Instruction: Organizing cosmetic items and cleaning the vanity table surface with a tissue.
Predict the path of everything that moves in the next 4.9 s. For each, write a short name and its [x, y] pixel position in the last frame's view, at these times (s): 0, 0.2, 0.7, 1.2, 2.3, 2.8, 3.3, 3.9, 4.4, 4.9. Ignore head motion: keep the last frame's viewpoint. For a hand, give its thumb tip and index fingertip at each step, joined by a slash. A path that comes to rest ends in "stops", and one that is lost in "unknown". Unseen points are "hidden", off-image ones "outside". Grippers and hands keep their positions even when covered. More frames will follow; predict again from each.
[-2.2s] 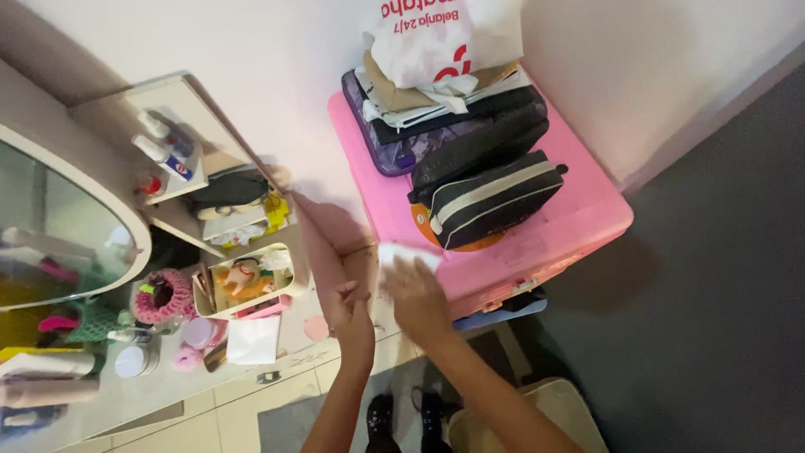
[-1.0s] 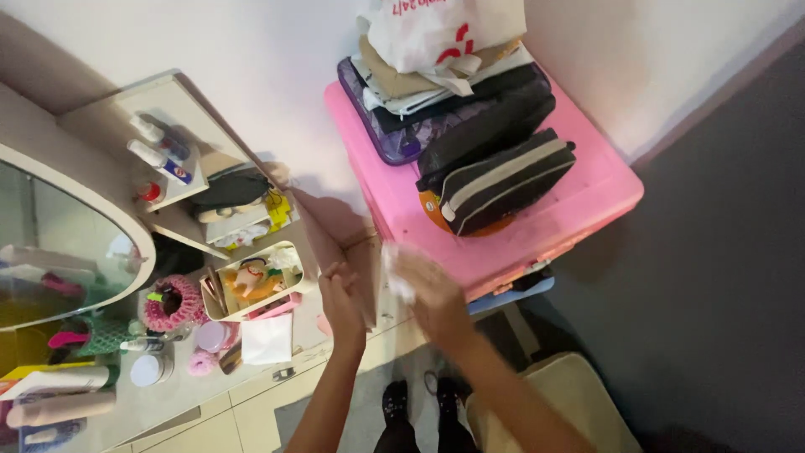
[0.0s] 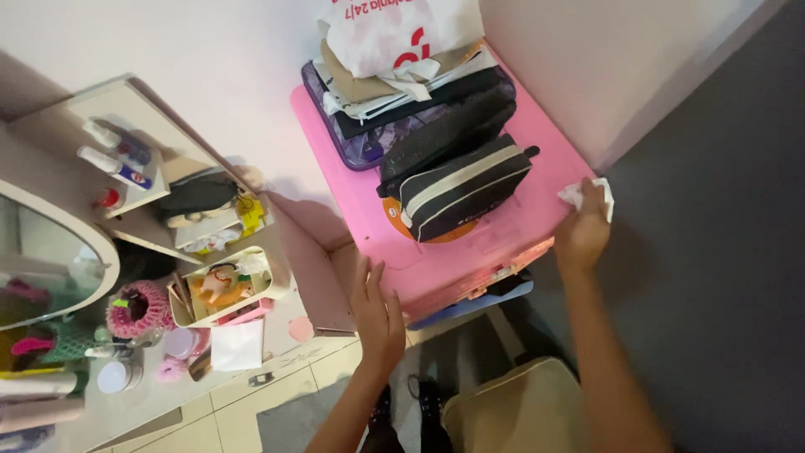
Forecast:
white wiping tissue: [589, 196] [548, 224] [382, 273] [335, 352] [297, 311] [291, 320] stops
left hand: [392, 291]/[379, 262] [387, 290]/[372, 262] [333, 317]/[337, 295] [316, 342]/[331, 341] [306, 331]/[291, 311] [412, 317]/[416, 313] [406, 313]/[415, 307] [398, 315]/[416, 309] [378, 356]/[389, 350] [273, 444]/[276, 438]
right hand: [577, 214]/[583, 183] [533, 247]/[537, 213] [363, 303]/[349, 286] [331, 351]/[324, 338] [357, 346]/[352, 326] [505, 295]/[501, 293] [494, 290]/[495, 279] [504, 286]/[499, 280] [468, 332]/[464, 322] unknown

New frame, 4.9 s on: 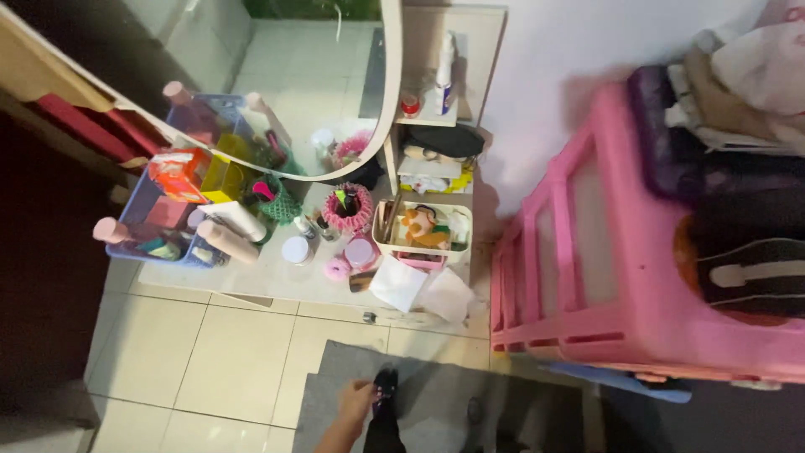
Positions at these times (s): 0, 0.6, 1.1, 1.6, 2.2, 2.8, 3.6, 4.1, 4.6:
white wiping tissue: [447, 294] [462, 297] [587, 343] [695, 346] [707, 337] [682, 335] [682, 335] [682, 335] hidden
white folded tissue: [398, 283] [403, 283] [405, 280] [405, 280] [397, 299] outside outside hidden hidden
brown and black comb: [361, 282] [361, 282] [361, 282] [361, 282] [361, 282] [361, 282] [361, 282] [361, 282] [374, 298]
left hand: [376, 384]/[379, 380] [415, 327]/[416, 293] [515, 311]/[510, 284] [608, 345]/[607, 307] [396, 306]/[390, 316] [792, 344]/[768, 294] [731, 356]/[737, 307] [402, 322]/[396, 301] [387, 310]/[381, 288]

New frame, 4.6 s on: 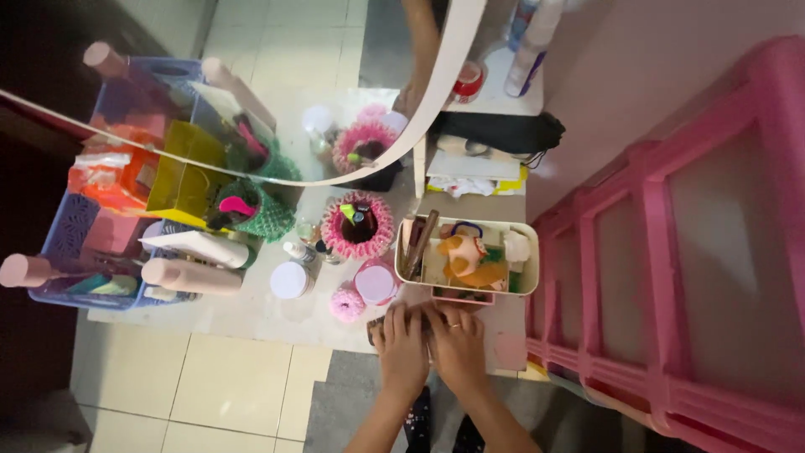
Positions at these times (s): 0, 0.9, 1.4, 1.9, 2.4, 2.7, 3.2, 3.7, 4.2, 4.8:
brown and black comb: [405, 323] [400, 351] [310, 331] [329, 310] stops
cream organizer tray with plush toy: [467, 255] [467, 255] [467, 255] [472, 243] [475, 241] [478, 269] [480, 293] [480, 287] [490, 294] [491, 297]
small pink box: [463, 297] [463, 297] [463, 297] [463, 297] [468, 279] [470, 310] [477, 333] [481, 327] [485, 337] [487, 343]
left hand: [420, 335]/[411, 306] [386, 366]/[393, 339] [289, 343]/[292, 308] [449, 322]/[432, 305] [466, 284]/[454, 278] [471, 297]/[465, 297] [463, 331]/[453, 323] [452, 316]/[417, 287] [463, 333]/[419, 265] [460, 338]/[436, 267]
right hand: [429, 334]/[430, 305] [425, 360]/[420, 329] [512, 319]/[532, 313] [539, 258]/[543, 241] [535, 260]/[526, 253] [540, 292]/[532, 286] [544, 309]/[547, 295] [487, 326]/[494, 319] [497, 333]/[505, 322] [500, 335]/[511, 322]

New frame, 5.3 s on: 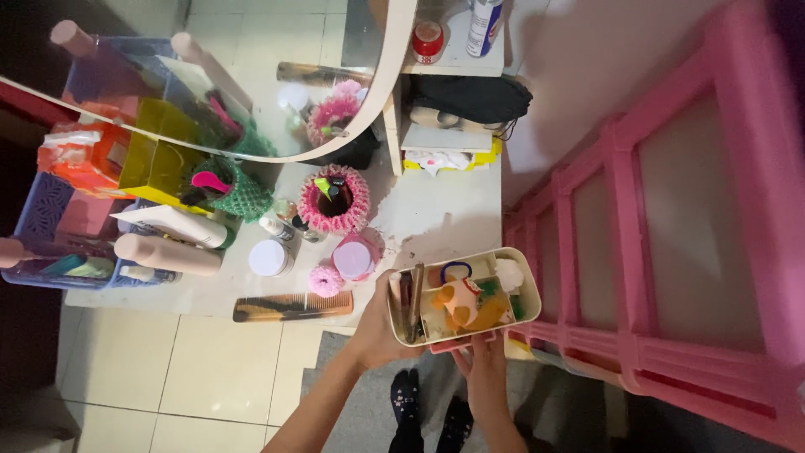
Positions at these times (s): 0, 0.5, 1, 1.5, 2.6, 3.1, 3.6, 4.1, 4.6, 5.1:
cream organizer tray with plush toy: [464, 297] [462, 301] [464, 307] [465, 313] [471, 321] [454, 307] [461, 318] [460, 318] [460, 308] [470, 311]
small pink box: [463, 344] [468, 349] [473, 355] [480, 357] hidden [493, 347] [492, 355] hidden hidden hidden
left hand: [429, 343]/[404, 271] [434, 350]/[401, 277] [437, 367]/[399, 293] [429, 287]/[440, 292] [432, 325]/[450, 286] [416, 292]/[431, 282] [424, 313]/[442, 290] [436, 321]/[438, 285] [435, 317]/[432, 279] [446, 324]/[439, 310]
right hand: [480, 333]/[485, 319] [486, 339]/[490, 324] [503, 334]/[480, 321] [509, 331]/[496, 319] [519, 331]/[493, 314] [500, 332]/[495, 319] [505, 323]/[490, 319] [507, 315]/[500, 304] [511, 302]/[491, 293] [500, 279]/[494, 266]

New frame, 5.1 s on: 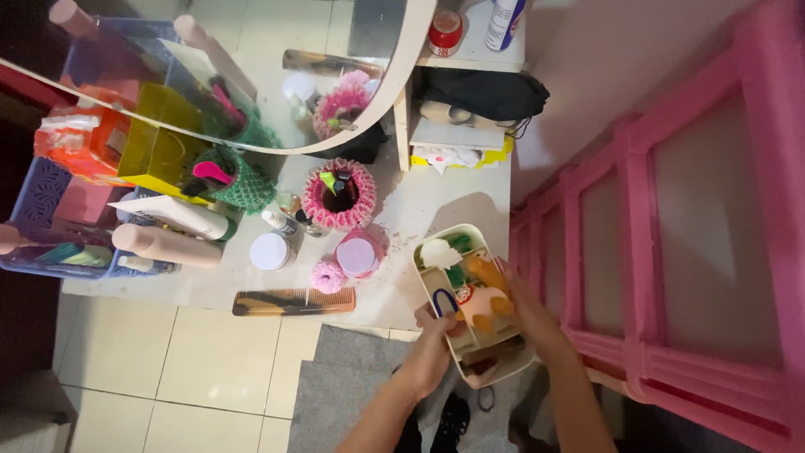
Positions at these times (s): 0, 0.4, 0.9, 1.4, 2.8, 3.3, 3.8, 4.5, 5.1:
cream organizer tray with plush toy: [475, 305] [468, 299] [457, 280] [455, 258] [451, 273] [434, 263] [440, 250] [432, 229] [438, 233]
small pink box: hidden hidden [470, 241] [492, 225] [494, 231] [535, 214] [532, 268] [470, 306] [478, 321]
left hand: [451, 317]/[444, 304] [452, 311]/[441, 293] [442, 300]/[435, 283] [445, 287]/[453, 280] [422, 284]/[429, 272] [404, 262]/[415, 264] [415, 231]/[421, 238] [400, 184]/[411, 201] [433, 320]/[442, 323]
right hand: [506, 273]/[499, 261] [493, 265]/[479, 252] [493, 261]/[483, 245] [489, 241]/[476, 219] [516, 221]/[507, 219] [573, 202]/[555, 201] [551, 234]/[533, 239] [479, 270]/[470, 275] [482, 279]/[468, 283]

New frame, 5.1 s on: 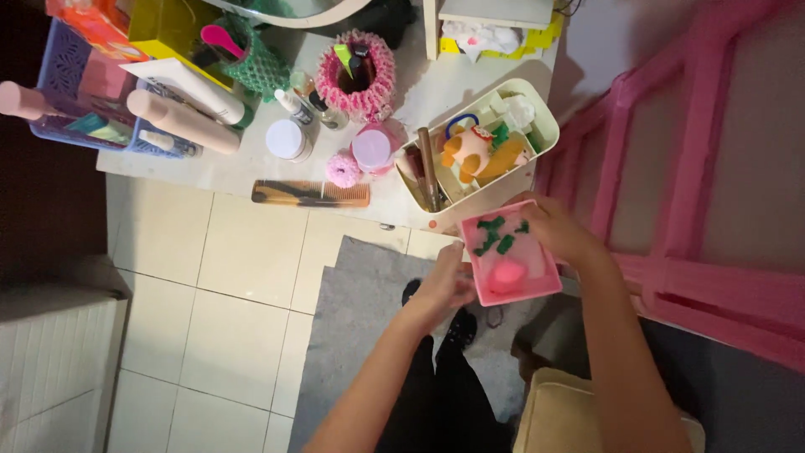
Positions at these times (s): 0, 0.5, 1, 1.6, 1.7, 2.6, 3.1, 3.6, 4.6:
cream organizer tray with plush toy: [477, 148] [477, 148] [477, 148] [479, 141] [478, 143] [501, 156] [512, 153] [506, 161] [488, 178]
small pink box: [509, 254] [507, 256] [521, 239] [511, 230] [510, 230] [528, 202] [512, 207] [518, 208] [546, 229]
left hand: [459, 249]/[469, 253] [469, 236]/[472, 223] [483, 235]/[471, 220] [478, 200]/[484, 188] [476, 197]/[481, 188] [498, 223]/[502, 205] [500, 105]/[474, 106] [502, 132]/[493, 154] [467, 164]/[470, 152]
right hand: [521, 208]/[504, 212] [525, 221]/[518, 204] [544, 268]/[556, 248] [522, 251]/[527, 234] [523, 249]/[532, 231] [511, 210]/[521, 193] [519, 198]/[516, 188] [510, 200]/[530, 177] [567, 242]/[582, 221]

